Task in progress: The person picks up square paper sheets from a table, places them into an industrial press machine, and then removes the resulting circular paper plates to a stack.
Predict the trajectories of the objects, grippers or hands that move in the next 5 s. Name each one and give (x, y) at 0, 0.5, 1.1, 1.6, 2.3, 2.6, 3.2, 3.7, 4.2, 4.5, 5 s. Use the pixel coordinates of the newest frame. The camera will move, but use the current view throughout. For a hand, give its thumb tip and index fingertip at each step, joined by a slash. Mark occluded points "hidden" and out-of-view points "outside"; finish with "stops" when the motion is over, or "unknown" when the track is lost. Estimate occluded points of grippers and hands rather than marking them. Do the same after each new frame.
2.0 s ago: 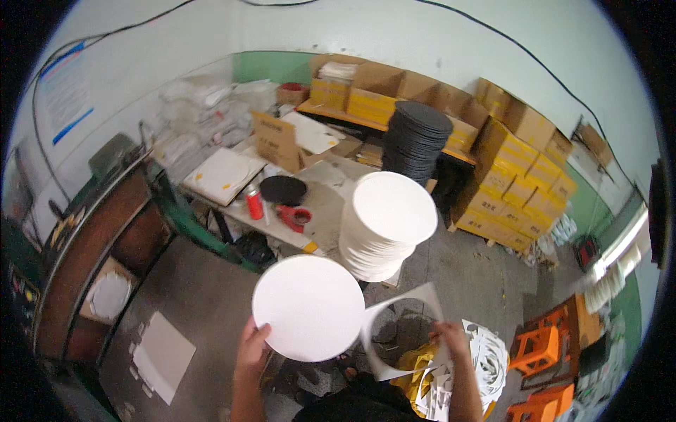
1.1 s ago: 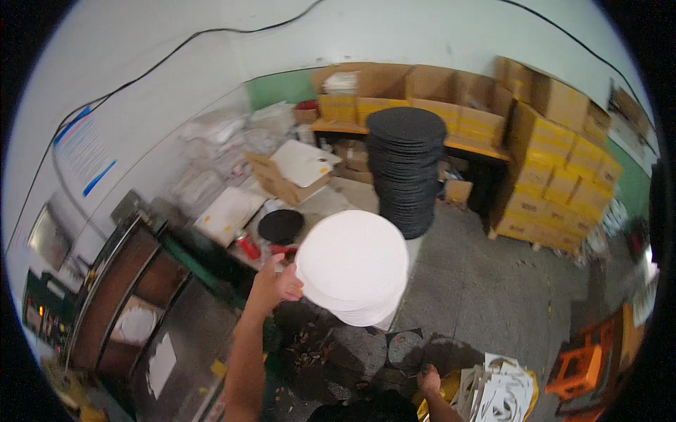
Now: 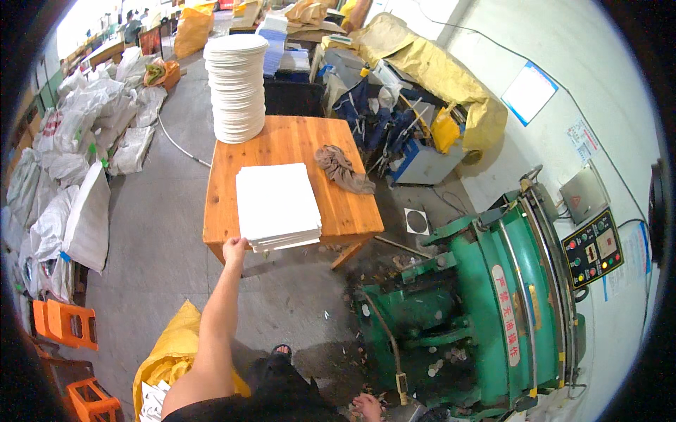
white paper sheet cut into a disc: (492, 377) (492, 377) (492, 377) (468, 343) outside outside outside hidden hidden hidden hidden
white paper sheet cut into a disc: (277, 200) (290, 219) (378, 248) (419, 370) (472, 341) (483, 347) stops
left hand: (244, 238)/(243, 242) (269, 243)/(270, 228) (395, 300)/(405, 295) (383, 352)/(385, 346) (445, 346)/(445, 344) (464, 373)/(473, 359) outside outside outside outside (266, 271)/(262, 273)
right hand: (367, 395)/(361, 393) (346, 420)/(342, 420) outside/(400, 419) (468, 362)/(464, 363) outside outside outside outside outside outside outside

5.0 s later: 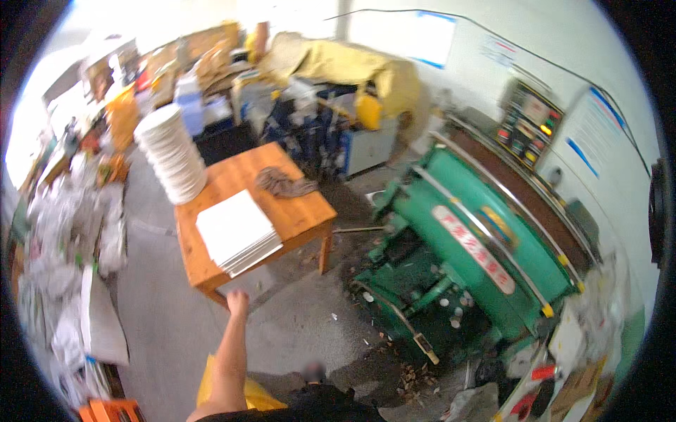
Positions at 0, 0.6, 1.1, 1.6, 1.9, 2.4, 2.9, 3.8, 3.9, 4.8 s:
white paper sheet cut into a disc: (480, 267) (480, 267) (480, 267) (480, 267) (466, 267) (490, 266) (508, 364) (471, 401) (469, 406) outside
white paper sheet cut into a disc: (235, 227) (233, 233) (224, 204) (296, 214) (393, 309) (452, 289) (470, 269) stops
left hand: (246, 291)/(245, 295) (216, 275)/(218, 274) (213, 235)/(216, 224) (344, 261)/(358, 253) (349, 301)/(351, 297) (425, 301)/(425, 301) (453, 296)/(450, 287) (484, 374)/(473, 377) (482, 379)/(476, 380) outside
right hand: (400, 415)/(396, 416) (391, 407)/(390, 408) (392, 406)/(389, 410) (460, 344)/(454, 337) (481, 292)/(480, 296) (502, 295)/(498, 292) (506, 398)/(504, 396) outside outside outside

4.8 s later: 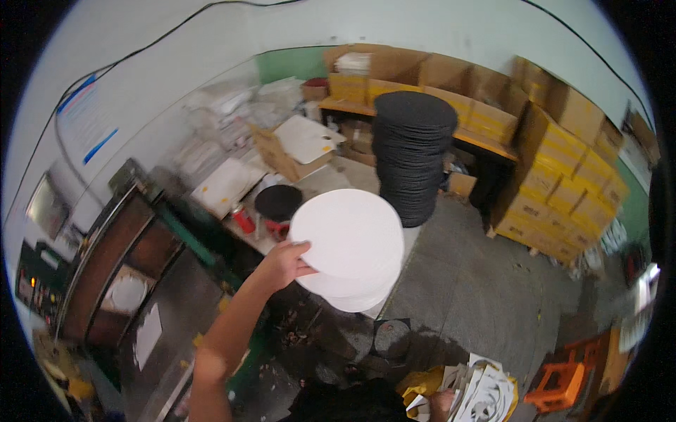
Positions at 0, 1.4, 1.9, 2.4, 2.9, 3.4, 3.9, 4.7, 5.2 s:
white paper sheet cut into a disc: (346, 235) hidden (360, 223) stops
white paper sheet cut into a disc: (148, 335) (148, 335) (148, 335) (148, 335) (161, 338) (211, 294) (213, 324) (269, 346) (277, 246)
white paper offcut with round hole: hidden hidden hidden hidden hidden hidden hidden (324, 345) (512, 332)
white paper sheet cut into a disc: hidden outside hidden outside (196, 390) (162, 343) (157, 343) (154, 338) (154, 338)
left hand: (306, 241)/(313, 242) outside unknown
right hand: (436, 394)/(442, 394) (304, 370)/(309, 369) (283, 382)/(286, 377) (159, 323)/(164, 323) (167, 319)/(169, 321) (235, 287)/(237, 281) (240, 333)/(241, 321) (314, 360)/(311, 356) (493, 357)/(498, 352)

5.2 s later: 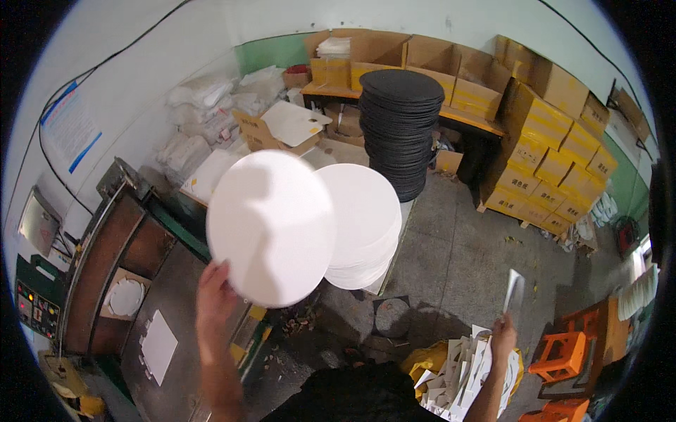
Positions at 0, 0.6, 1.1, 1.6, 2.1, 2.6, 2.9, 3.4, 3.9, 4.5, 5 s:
white paper sheet cut into a disc: (271, 228) (327, 207) (327, 207) (327, 207) (327, 207) (327, 207) (327, 207) (327, 207) (327, 207) (327, 207) hidden
white paper offcut with round hole: (512, 298) (486, 357) hidden hidden hidden hidden hidden hidden hidden hidden hidden
white paper sheet cut into a disc: (159, 346) (159, 346) (159, 346) (159, 346) (159, 346) (159, 346) (161, 356) (164, 298) (216, 315) (232, 328) (332, 200)
white paper offcut with round hole: hidden hidden hidden hidden hidden hidden hidden hidden (250, 279) (324, 341) (517, 359)
white paper sheet cut into a disc: hidden hidden outside outside hidden (180, 417) (197, 415) (162, 353) (158, 350) (157, 344) (157, 344)
left hand: (227, 266)/(233, 255) (282, 231)/(285, 229) outside outside unknown
right hand: (497, 324)/(502, 319) (413, 368)/(422, 366) (353, 339)/(358, 340) (286, 362)/(293, 361) (280, 391)/(280, 385) (163, 314)/(168, 311) (173, 329)/(177, 328) (197, 285)/(197, 283) (251, 315)/(251, 302) (347, 335)/(346, 333) (488, 370)/(496, 365)

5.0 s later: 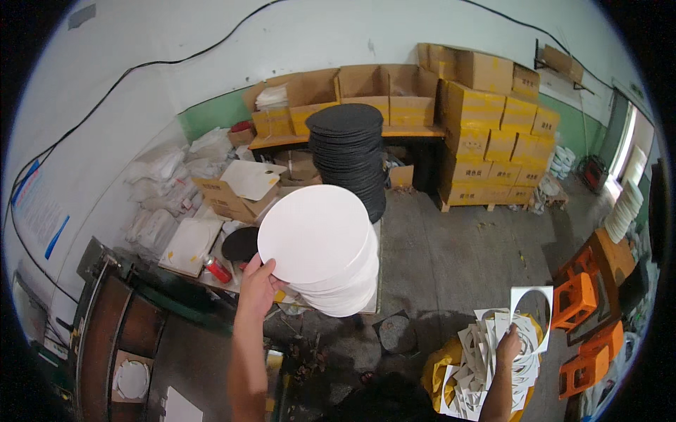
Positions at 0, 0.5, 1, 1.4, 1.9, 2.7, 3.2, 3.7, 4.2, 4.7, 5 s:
white paper sheet cut into a disc: (314, 234) (327, 242) (305, 244) stops
white paper offcut with round hole: (530, 319) (506, 336) hidden hidden hidden hidden hidden hidden hidden hidden hidden
white paper sheet cut into a disc: (183, 407) (183, 407) hidden hidden hidden hidden (184, 417) (184, 403) (239, 347) (263, 362) (286, 369)
white paper sheet cut into a disc: hidden hidden hidden hidden hidden hidden outside outside (181, 420) stops
left hand: (274, 261)/(278, 248) (278, 271)/(275, 264) outside unknown
right hand: (508, 339)/(512, 332) (414, 358)/(416, 353) (375, 359)/(375, 357) (329, 374)/(324, 375) (333, 406)/(334, 403) outside (181, 396)/(186, 389) (187, 376)/(186, 376) (249, 336)/(244, 329) (289, 370)/(287, 363) (329, 373)/(325, 369)

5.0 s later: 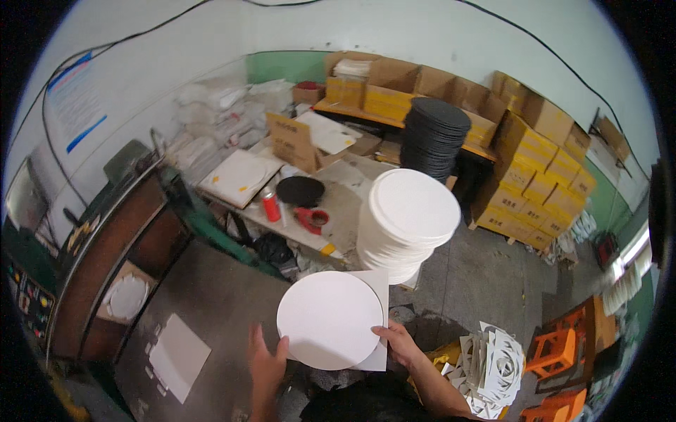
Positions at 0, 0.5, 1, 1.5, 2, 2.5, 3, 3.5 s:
white paper sheet cut into a disc: (330, 320) (358, 270) (397, 202) (409, 209) stops
white paper offcut with round hole: (380, 316) (472, 310) (505, 355) (533, 316) hidden hidden hidden hidden
left hand: (278, 339)/(263, 327) (315, 287)/(313, 275) (348, 208)/(347, 209) (330, 269)/(325, 269) outside unknown
right hand: (375, 330)/(369, 326) (490, 316)/(487, 317) (484, 371)/(492, 368) (454, 302)/(456, 292) (358, 369)/(352, 359) outside/(239, 421) outside/(285, 419) (177, 320)/(182, 318)

